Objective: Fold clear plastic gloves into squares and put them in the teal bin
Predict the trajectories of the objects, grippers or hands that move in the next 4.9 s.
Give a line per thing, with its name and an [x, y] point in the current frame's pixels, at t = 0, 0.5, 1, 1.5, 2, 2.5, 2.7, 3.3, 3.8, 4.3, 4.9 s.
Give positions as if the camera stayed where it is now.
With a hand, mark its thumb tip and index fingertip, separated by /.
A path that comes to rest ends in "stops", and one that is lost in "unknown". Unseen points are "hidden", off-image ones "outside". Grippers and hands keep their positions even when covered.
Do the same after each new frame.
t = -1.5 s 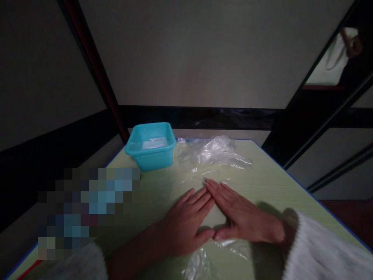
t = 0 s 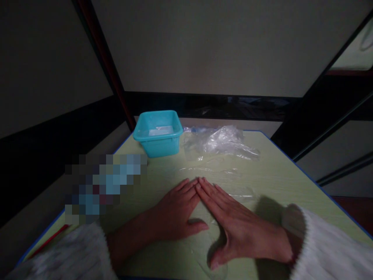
clear plastic glove: [205, 210] [200, 209] [203, 205] [203, 207] [204, 204] [205, 204] [206, 204] [208, 201] [200, 198] [196, 199] [205, 199]
left hand: [205, 230]/[208, 191] [187, 203]/[190, 171] [188, 189]/[193, 184] [196, 198]/[200, 205] [197, 209]/[202, 198] [191, 220]/[202, 196] [191, 219]/[201, 192] [200, 240]/[217, 215] [188, 218]/[200, 185] [180, 227]/[194, 183] [189, 223]/[203, 186]
right hand: [209, 270]/[197, 188] [217, 278]/[194, 197] outside/[224, 279] [219, 279]/outside [215, 200]/[217, 204] [210, 194]/[209, 190] [210, 195]/[210, 192] [219, 191]/[214, 194] [215, 237]/[199, 222] [215, 246]/[194, 219] [220, 228]/[203, 194]

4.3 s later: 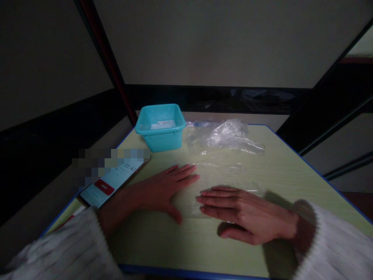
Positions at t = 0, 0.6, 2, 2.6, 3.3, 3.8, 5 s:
clear plastic glove: [199, 193] [209, 193] [216, 197] [218, 199] [216, 201] [214, 200] [219, 201]
left hand: [184, 221]/[197, 177] [193, 217]/[207, 180] [197, 191]/[203, 177] [196, 190]/[202, 178] [200, 188]/[209, 168] [198, 189]/[208, 167] [207, 213]/[217, 200]
right hand: [220, 239]/[198, 213] [225, 222]/[207, 188] [230, 162]/[225, 161] [233, 162]/[235, 157] [224, 183]/[214, 174] [240, 187]/[228, 188] [228, 182]/[209, 164]

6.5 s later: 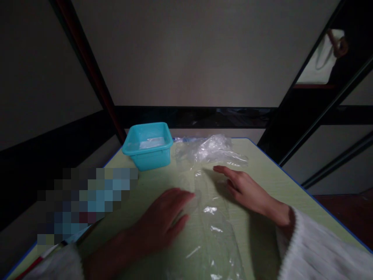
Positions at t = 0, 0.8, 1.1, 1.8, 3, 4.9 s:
clear plastic glove: [204, 229] [201, 226] [205, 217] [208, 227] [198, 226] [202, 226]
left hand: [186, 217]/[196, 201] [178, 203]/[187, 194] [199, 261]/[211, 250] [193, 234]/[205, 221] [183, 218]/[194, 195] [186, 260]/[201, 207]
right hand: [229, 186]/[211, 170] [221, 186]/[211, 177] [220, 189]/[209, 182] [216, 185]/[205, 177] [208, 238]/[194, 203] outside

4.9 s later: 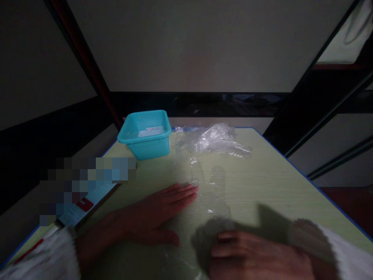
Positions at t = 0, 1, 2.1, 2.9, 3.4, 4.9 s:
clear plastic glove: [199, 215] [200, 203] [201, 187] stops
left hand: [182, 248]/[199, 197] [178, 187]/[179, 208] [183, 185]/[174, 191] [178, 188]/[173, 175] [178, 193]/[175, 175] [179, 186]/[182, 174]
right hand: outside [219, 208]/[222, 214] [227, 200]/[227, 165] [221, 189]/[222, 167] [221, 191]/[219, 170] [225, 183]/[219, 177]

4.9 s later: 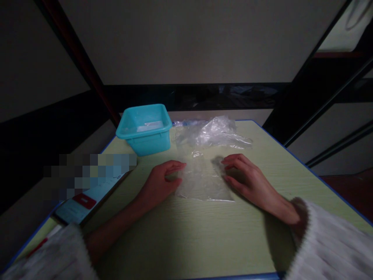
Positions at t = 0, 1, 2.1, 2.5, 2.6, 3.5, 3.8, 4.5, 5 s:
clear plastic glove: [203, 180] [202, 180] [200, 177] [200, 174] [199, 175] [203, 183] [198, 186] [204, 187] [202, 188]
left hand: [183, 179]/[185, 168] [180, 193]/[183, 174] [190, 236]/[197, 186] [200, 235]/[209, 190] [204, 238]/[213, 194] [206, 265]/[218, 206] [213, 272]/[226, 212] [212, 275]/[228, 213] [189, 187]/[195, 171]
right hand: [228, 175]/[222, 169] [224, 201]/[217, 202] [226, 241]/[204, 192] [223, 205]/[207, 170] [223, 205]/[206, 170] [225, 197]/[207, 167] [219, 208]/[195, 177] [201, 181]/[190, 164] [206, 182]/[199, 163]

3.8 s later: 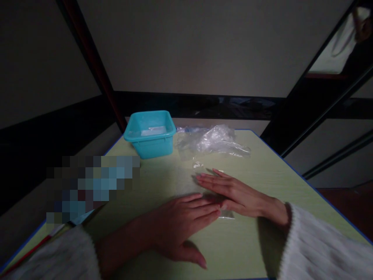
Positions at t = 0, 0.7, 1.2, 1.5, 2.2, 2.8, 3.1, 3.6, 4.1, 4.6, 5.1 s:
clear plastic glove: [198, 190] [204, 191] [202, 193] [201, 192] [204, 192] [204, 189] [204, 186] [205, 178] [207, 180] [205, 206] [196, 195]
left hand: [212, 275]/[225, 216] [211, 277]/[226, 217] [190, 191]/[195, 175] [191, 198]/[191, 174] [194, 209]/[199, 209] [194, 215]/[198, 210] [193, 214]/[198, 207] [184, 181]/[186, 184] [184, 172]/[185, 177] [181, 169]/[181, 179] [184, 177]/[180, 174]
right hand: [219, 211]/[196, 181] [201, 186]/[191, 168] [206, 186]/[199, 168] [205, 203]/[200, 173] [221, 222]/[215, 215] [225, 219]/[216, 215] [224, 202]/[225, 209] [224, 179]/[226, 183] [234, 171]/[235, 175] [228, 177]/[232, 182] [213, 177]/[214, 173]

